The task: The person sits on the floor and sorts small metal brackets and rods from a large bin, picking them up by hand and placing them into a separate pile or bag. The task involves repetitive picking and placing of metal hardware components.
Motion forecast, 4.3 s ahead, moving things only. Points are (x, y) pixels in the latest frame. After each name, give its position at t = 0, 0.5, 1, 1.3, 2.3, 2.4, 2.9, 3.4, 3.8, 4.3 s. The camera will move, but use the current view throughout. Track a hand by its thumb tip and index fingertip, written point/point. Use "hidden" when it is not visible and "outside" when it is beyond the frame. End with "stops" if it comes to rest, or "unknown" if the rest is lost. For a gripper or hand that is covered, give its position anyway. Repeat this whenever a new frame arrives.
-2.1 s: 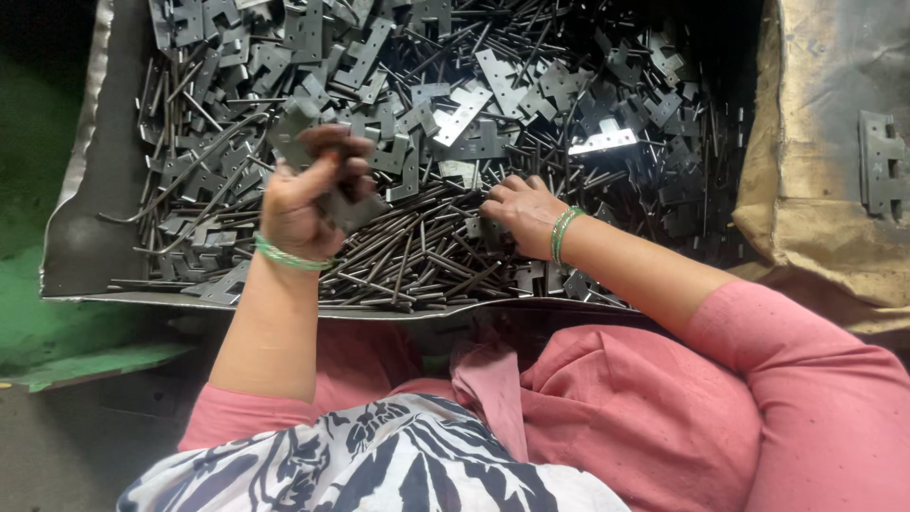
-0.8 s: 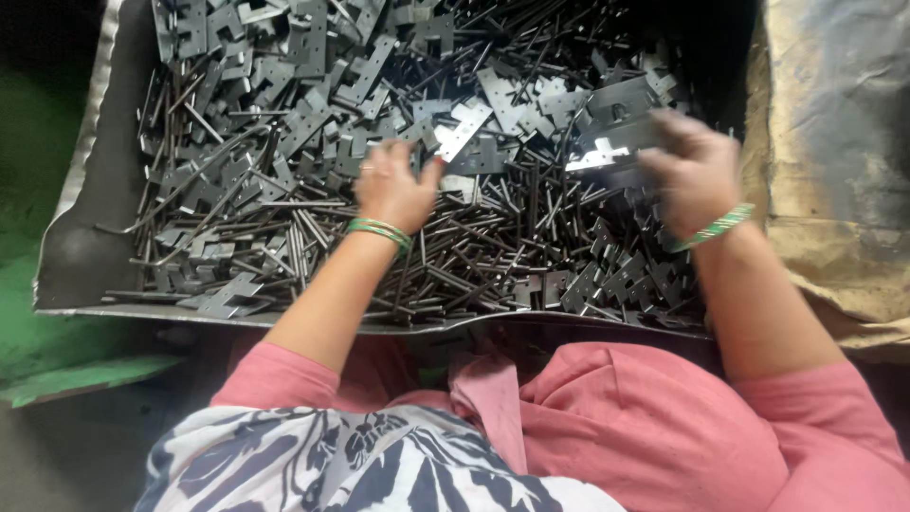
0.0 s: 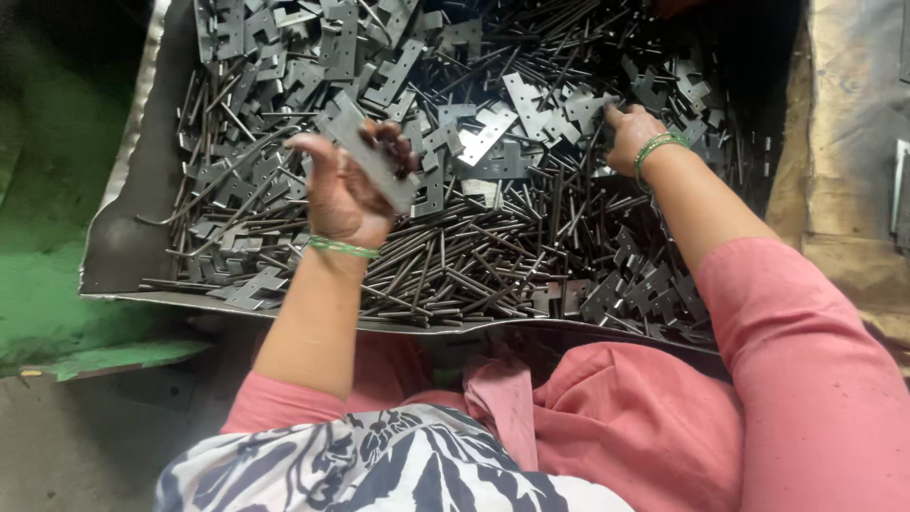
notched steel hinge plate: (365, 151) (408, 198) (358, 230) (432, 248) hidden hidden hidden hidden hidden hidden
notched steel hinge plate: (609, 125) (625, 120) (550, 224) (478, 207) hidden hidden hidden hidden hidden hidden
notched steel hinge plate: hidden hidden hidden hidden (440, 180) (456, 204) (287, 176) (417, 193) (460, 248) (772, 98)
notched steel hinge plate: (486, 135) (486, 135) (486, 135) (486, 135) (486, 135) (486, 135) (458, 154) (616, 181) (504, 202) (765, 137)
left hand: (389, 147)/(395, 156) (409, 216)/(394, 207) (374, 205)/(382, 194) (418, 210)/(443, 210) (443, 207)/(440, 192) (445, 216)/(444, 205) (288, 150)/(280, 106) (398, 195)/(409, 179) (452, 203)/(487, 197) (429, 148)/(409, 128)
right hand: (614, 160)/(609, 104) (626, 149)/(622, 107) (551, 219)/(544, 206) (502, 231)/(492, 200) (847, 149)/(871, 122) (677, 136)/(693, 120) (493, 153)/(476, 132) (628, 155)/(615, 143) (517, 223)/(511, 168) (775, 147)/(777, 119)

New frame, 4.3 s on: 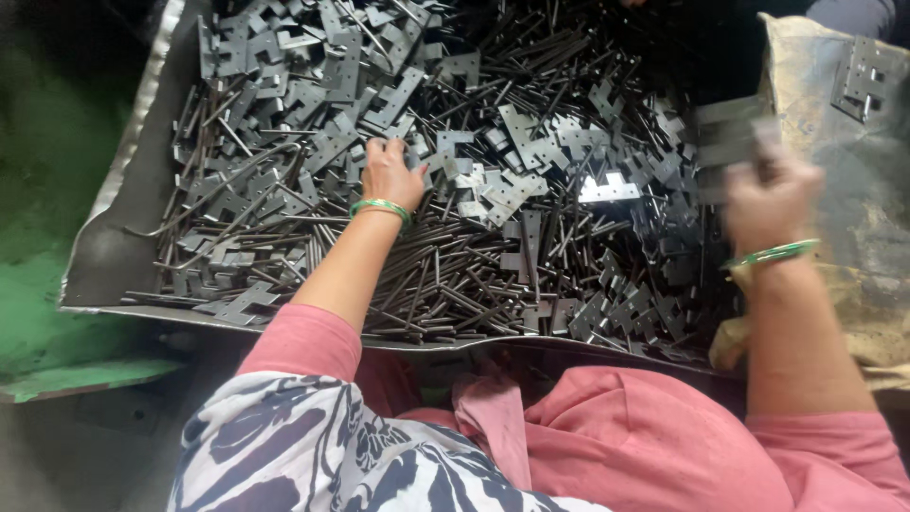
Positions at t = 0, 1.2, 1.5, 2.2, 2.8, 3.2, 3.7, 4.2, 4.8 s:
notched steel hinge plate: (409, 156) (440, 227) (454, 253) (372, 209) (580, 184) (871, 182) (856, 208) hidden hidden
notched steel hinge plate: hidden hidden (522, 223) (549, 207) (598, 211) (884, 189) (870, 215) hidden hidden
notched steel hinge plate: hidden hidden hidden hidden hidden (327, 165) (407, 184) (445, 169) (435, 211)
notched steel hinge plate: hidden hidden hidden hidden hidden hidden hidden (536, 196) (609, 194)
left hand: (422, 164)/(403, 144) (437, 243)/(423, 230) (432, 256)/(433, 249) (383, 188)/(379, 181) (472, 199)/(469, 179) (327, 194)/(324, 165) (404, 200)/(408, 189) (462, 198)/(473, 165) (447, 186)/(458, 178)
right hand: (737, 164)/(737, 139) (529, 220)/(513, 202) (533, 247)/(524, 189) (563, 223)/(554, 199) (615, 210)/(588, 176) (845, 215)/(854, 204) (545, 209)/(488, 180) (546, 212)/(525, 198) (606, 185)/(610, 164)

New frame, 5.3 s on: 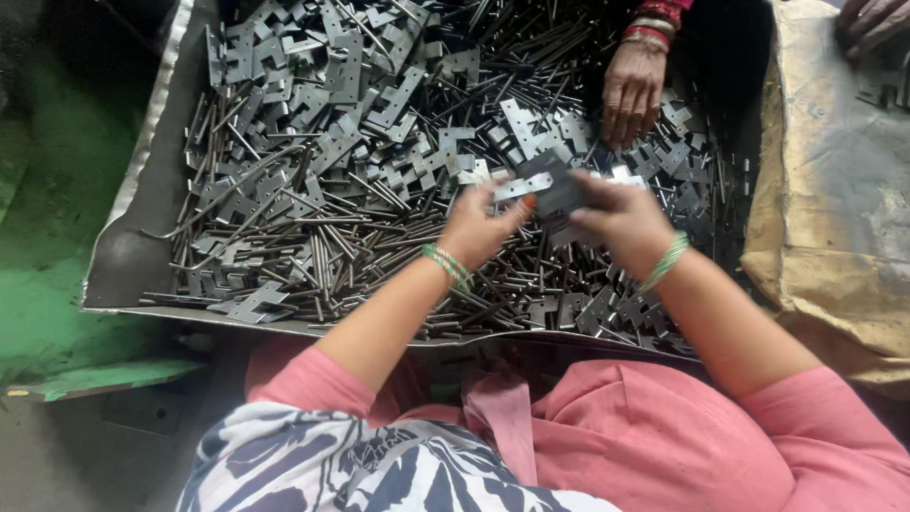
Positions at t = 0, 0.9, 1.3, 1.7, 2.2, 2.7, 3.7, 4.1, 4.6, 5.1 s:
notched steel hinge plate: (523, 186) (869, 198) hidden hidden hidden hidden hidden hidden hidden hidden
notched steel hinge plate: (562, 206) (881, 208) hidden hidden hidden hidden hidden hidden hidden hidden
notched steel hinge plate: hidden (372, 169) (419, 141) (422, 188) (571, 168) outside (890, 214) (890, 214) hidden hidden
notched steel hinge plate: hidden hidden hidden (607, 168) (594, 178) outside outside outside hidden hidden
notched steel hinge plate: hidden hidden hidden hidden hidden hidden (387, 175) (446, 158) (370, 171) (491, 246)
notched steel hinge plate: hidden hidden hidden hidden hidden hidden (614, 183) (610, 214) (667, 147) (512, 216)
left hand: (527, 195)/(501, 169) (363, 134)/(370, 124) (439, 186)/(432, 154) (432, 163)/(439, 153) (540, 165)/(551, 173) (472, 181)/(457, 121) (378, 218)/(380, 180) (446, 170)/(442, 155) (384, 148)/(395, 145) (480, 213)/(512, 209)
right hand: (577, 218)/(570, 175) (519, 197)/(489, 178) (544, 182)/(516, 176) (603, 186)/(601, 174) (578, 197)/(569, 154) (909, 222)/outside (613, 198)/(622, 183) (611, 240)/(610, 205) (696, 162)/(703, 127) (513, 234)/(519, 174)

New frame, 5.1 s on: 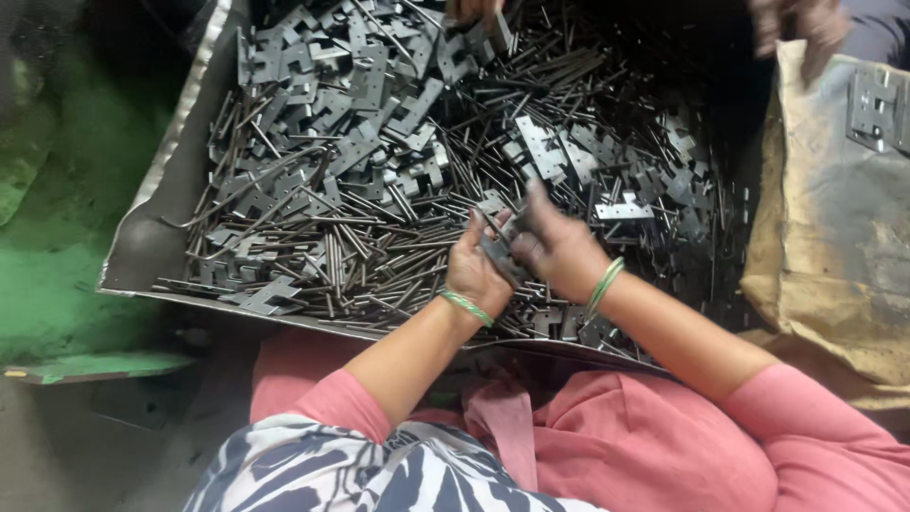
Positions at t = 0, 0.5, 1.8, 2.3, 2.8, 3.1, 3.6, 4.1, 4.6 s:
notched steel hinge plate: (498, 253) (577, 206) hidden hidden hidden hidden hidden hidden hidden
notched steel hinge plate: (520, 225) (597, 200) hidden hidden hidden hidden hidden hidden hidden
notched steel hinge plate: hidden hidden (435, 211) (431, 207) (537, 217) (658, 226) (884, 242) stops
notched steel hinge plate: hidden hidden (533, 226) (614, 203) (557, 226) (685, 237) outside stops
notched steel hinge plate: hidden hidden hidden hidden hidden (436, 184) (485, 241) (499, 193) (514, 249)
left hand: (489, 220)/(520, 219) (446, 162)/(412, 147) (415, 221)/(432, 203) (439, 183)/(452, 183) (515, 233)/(514, 230) (434, 199)/(421, 164) (479, 248)/(472, 231) (518, 205)/(519, 198) (507, 224)/(514, 230)
right hand: (520, 242)/(530, 185) (601, 216)/(590, 185) (531, 235)/(526, 220) (619, 193)/(616, 177) (562, 255)/(554, 211) (832, 215)/(890, 164) (630, 286)/(628, 264) (631, 269)/(628, 260) (578, 226)/(551, 174)

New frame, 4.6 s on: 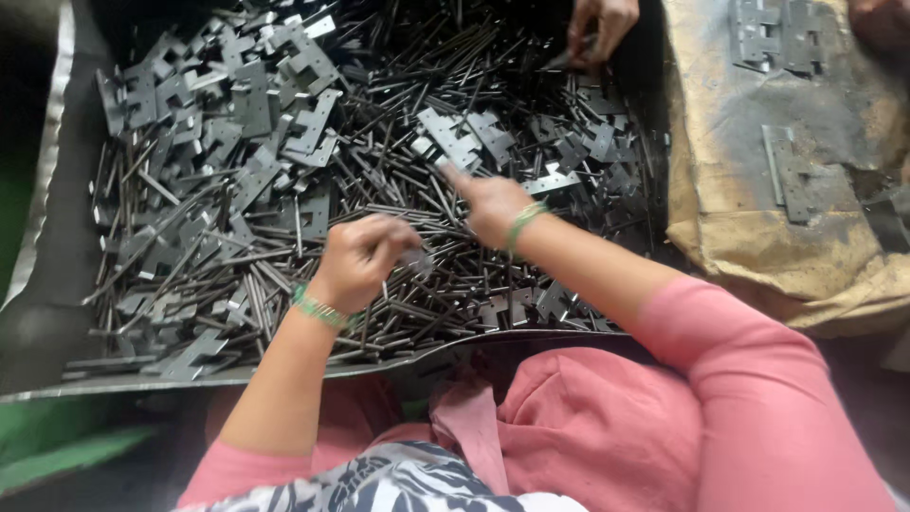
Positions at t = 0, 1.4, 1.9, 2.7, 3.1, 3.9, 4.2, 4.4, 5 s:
notched steel hinge plate: (415, 259) (438, 240) (454, 227) (397, 261) (550, 136) hidden hidden hidden hidden
notched steel hinge plate: hidden (464, 188) (517, 190) (416, 227) (566, 161) hidden hidden hidden hidden
notched steel hinge plate: hidden hidden hidden hidden hidden hidden hidden (205, 293) (329, 227)
left hand: (401, 235)/(411, 240) (420, 243)/(422, 239) (434, 232)/(435, 227) (357, 218)/(399, 215) (339, 293)/(340, 251) (228, 318)/(189, 326) (256, 289)/(217, 282) (266, 309)/(205, 287) (307, 204)/(289, 182)
right hand: (489, 213)/(449, 165) (468, 201)/(455, 141) (519, 196)/(511, 160) (428, 257)/(403, 207) (578, 181)/(577, 141) (543, 153)/(533, 122) (484, 188)/(460, 159) (487, 210)/(465, 183) (488, 205)/(469, 178)

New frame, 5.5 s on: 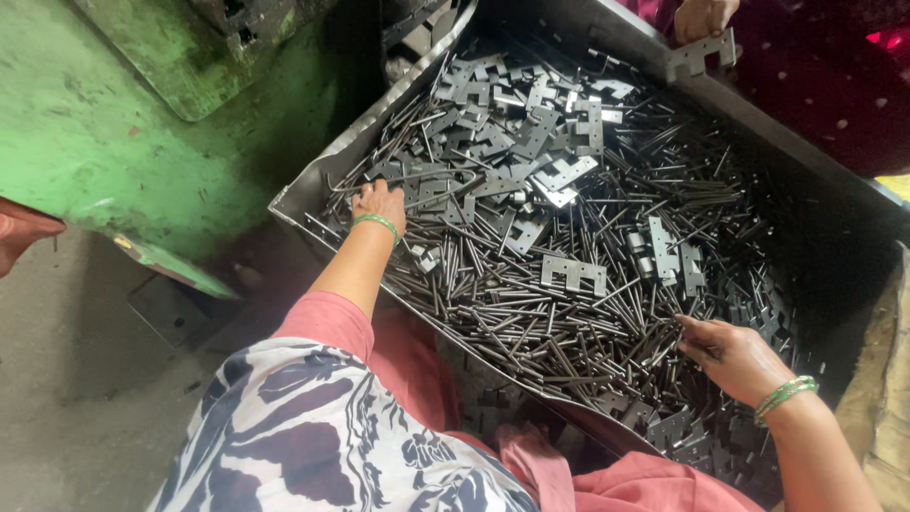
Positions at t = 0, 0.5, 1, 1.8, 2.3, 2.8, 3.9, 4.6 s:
long bent metal tongs: (412, 178) (560, 216) (529, 227) (393, 220) (445, 199) (614, 187) (460, 212) (689, 237)
left hand: (398, 218)/(396, 202) (510, 215)/(519, 212) (423, 163)/(422, 141) (330, 172)/(323, 157) (332, 173)/(320, 158) (338, 168)/(321, 154) (335, 160)/(317, 148) (338, 159)/(314, 147)
right hand: (683, 347)/(678, 317) (629, 289)/(655, 228) (605, 287)/(610, 215) (444, 264)/(415, 201) (498, 244)/(477, 187) (659, 261)/(671, 189) (561, 267)/(531, 206) (742, 335)/(743, 264)

